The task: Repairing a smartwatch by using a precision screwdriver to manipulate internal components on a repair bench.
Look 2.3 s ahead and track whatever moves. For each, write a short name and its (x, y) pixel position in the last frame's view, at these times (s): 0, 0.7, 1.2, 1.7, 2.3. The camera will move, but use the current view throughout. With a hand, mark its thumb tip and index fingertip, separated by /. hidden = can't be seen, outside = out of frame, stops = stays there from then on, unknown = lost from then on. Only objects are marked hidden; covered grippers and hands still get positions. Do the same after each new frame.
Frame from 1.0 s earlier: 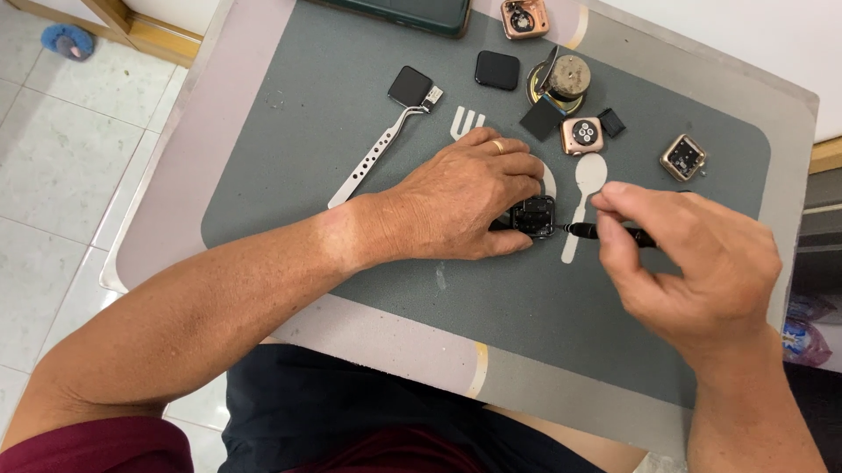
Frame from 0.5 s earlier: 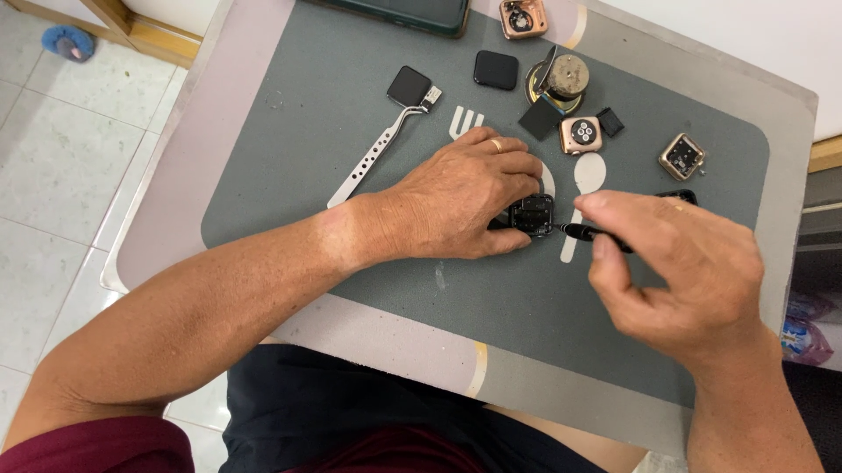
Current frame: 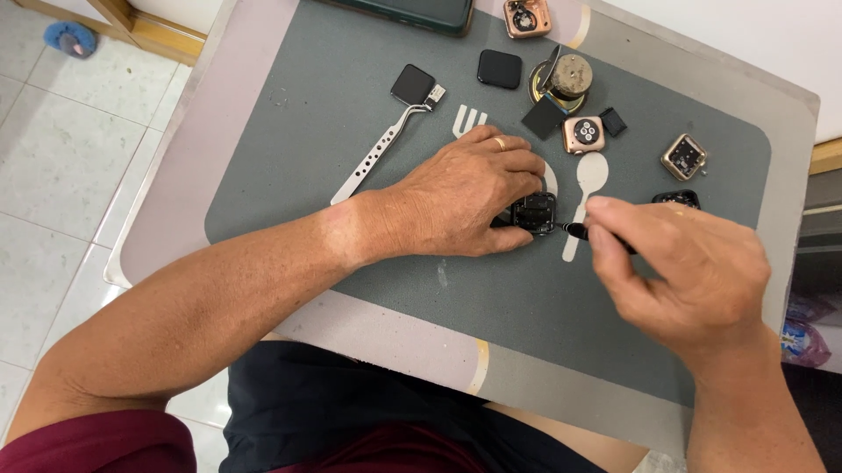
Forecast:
right hand: (606, 214)/(598, 206) (608, 213)/(603, 201) (626, 206)/(626, 181) (622, 210)/(613, 188) (618, 201)/(615, 188)

